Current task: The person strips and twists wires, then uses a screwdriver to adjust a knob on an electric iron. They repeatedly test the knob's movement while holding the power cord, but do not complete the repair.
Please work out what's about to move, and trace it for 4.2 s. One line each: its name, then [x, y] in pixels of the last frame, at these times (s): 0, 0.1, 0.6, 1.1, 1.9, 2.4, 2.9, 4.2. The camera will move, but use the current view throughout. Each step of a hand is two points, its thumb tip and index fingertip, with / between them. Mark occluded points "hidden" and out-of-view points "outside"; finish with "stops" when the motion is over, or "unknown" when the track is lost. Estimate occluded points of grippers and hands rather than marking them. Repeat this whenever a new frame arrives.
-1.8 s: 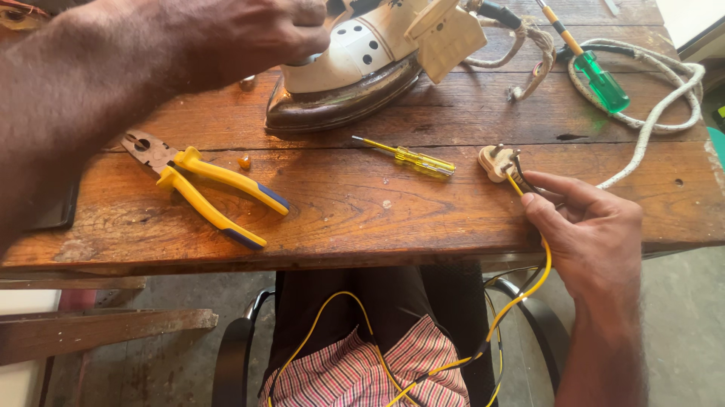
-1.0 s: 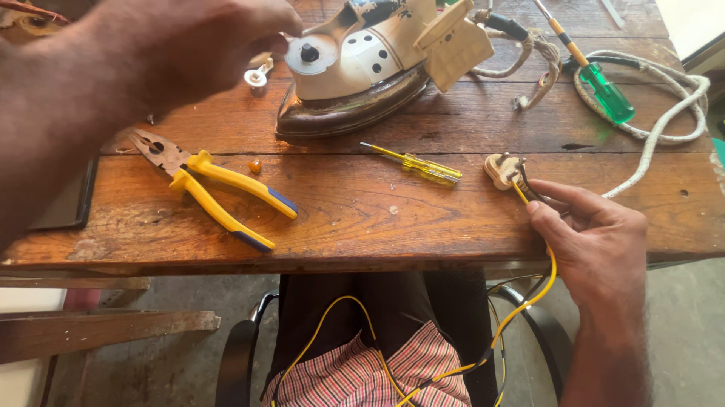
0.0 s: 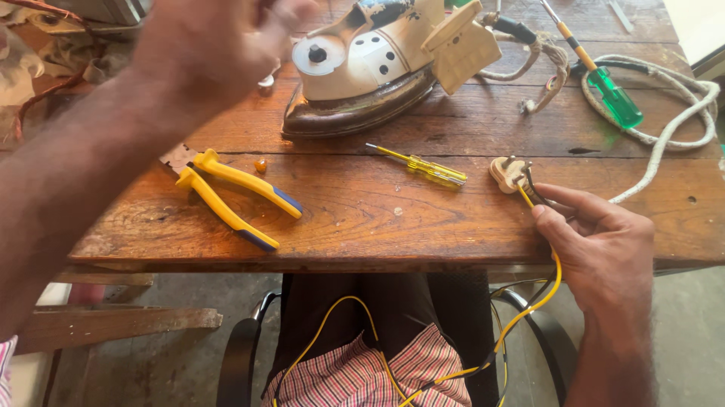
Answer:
small white plastic knob with lever: [266, 80] [266, 80] hidden hidden [322, 39] [301, 48] [318, 56] [328, 62]
left hand: [293, 22]/[276, 26] [253, 22]/[240, 29] [263, 63]/[248, 72] [334, 34]/[290, 51] [322, 54]/[306, 48] [314, 62]/[305, 31] [315, 79]/[311, 43] [322, 78]/[316, 64]

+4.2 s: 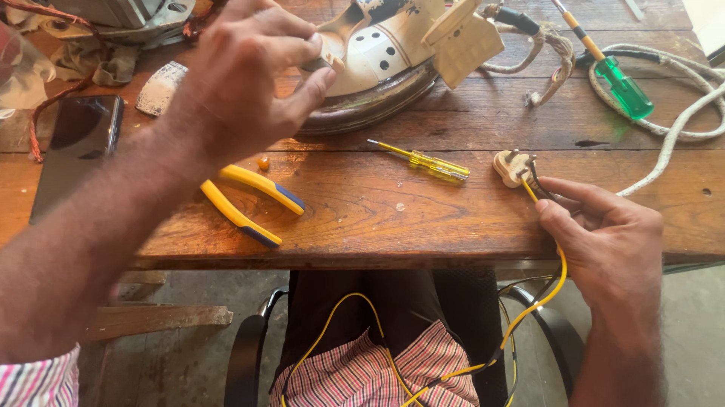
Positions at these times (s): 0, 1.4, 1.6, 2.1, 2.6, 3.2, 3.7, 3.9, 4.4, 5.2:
small white plastic knob with lever: [328, 59] [319, 48] [317, 48] [312, 37] hidden hidden hidden hidden [301, 17] [315, 49]
left hand: [323, 74]/[317, 62] [339, 75]/[314, 32] [337, 74]/[315, 39] [323, 65]/[309, 26] [295, 30]/[285, 26] [327, 51]/[297, 45] [336, 45]/[314, 32] [321, 20]/[303, 27] [309, 28]/[298, 20] [310, 50]/[312, 20]

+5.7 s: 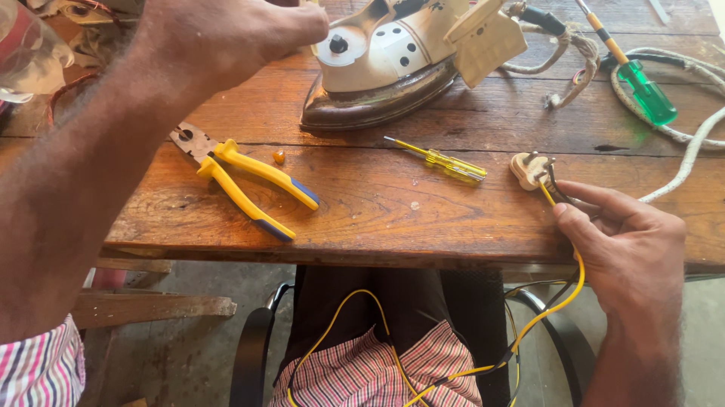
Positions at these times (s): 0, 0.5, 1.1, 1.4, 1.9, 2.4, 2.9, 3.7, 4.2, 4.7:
small white plastic knob with lever: hidden hidden [350, 42] [345, 46] [350, 54] [343, 67] [350, 81] [355, 78] [352, 79] [339, 60]
three-pin plug with yellow and black test wires: [531, 171] [531, 171] [531, 170] [531, 170] [534, 172] [539, 198] [546, 238] [547, 236] [547, 239] [543, 229]
left hand: [322, 28]/[306, 25] [352, 52]/[344, 42] [337, 44]/[327, 44] [344, 37]/[335, 31] [338, 45]/[335, 42] [335, 58]/[346, 55] [319, 77]/[340, 61] [339, 81]/[339, 73] [337, 84]/[336, 80] [378, 93]/[357, 66]
right hand: [560, 210]/[567, 184] [558, 211]/[566, 185] [559, 209]/[566, 186] [560, 210]/[567, 185] [563, 211]/[572, 185] [569, 241]/[572, 217] [563, 263]/[568, 238] [563, 259]/[568, 237] [572, 276]/[575, 250] [573, 266]/[576, 244]

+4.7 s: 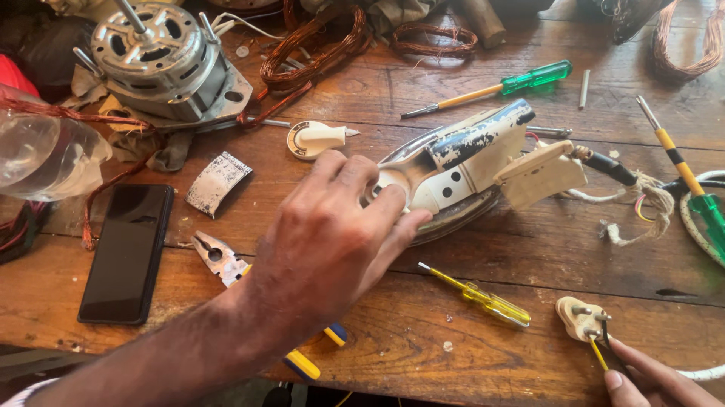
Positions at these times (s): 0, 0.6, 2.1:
small white plastic knob with lever: [379, 190] [383, 200] [391, 210]
left hand: [420, 230]/[398, 196] [408, 238]/[388, 152] [362, 186]/[371, 195]
right hand: [614, 369]/[619, 343] [614, 371]/[618, 340] [625, 382]/[628, 353]

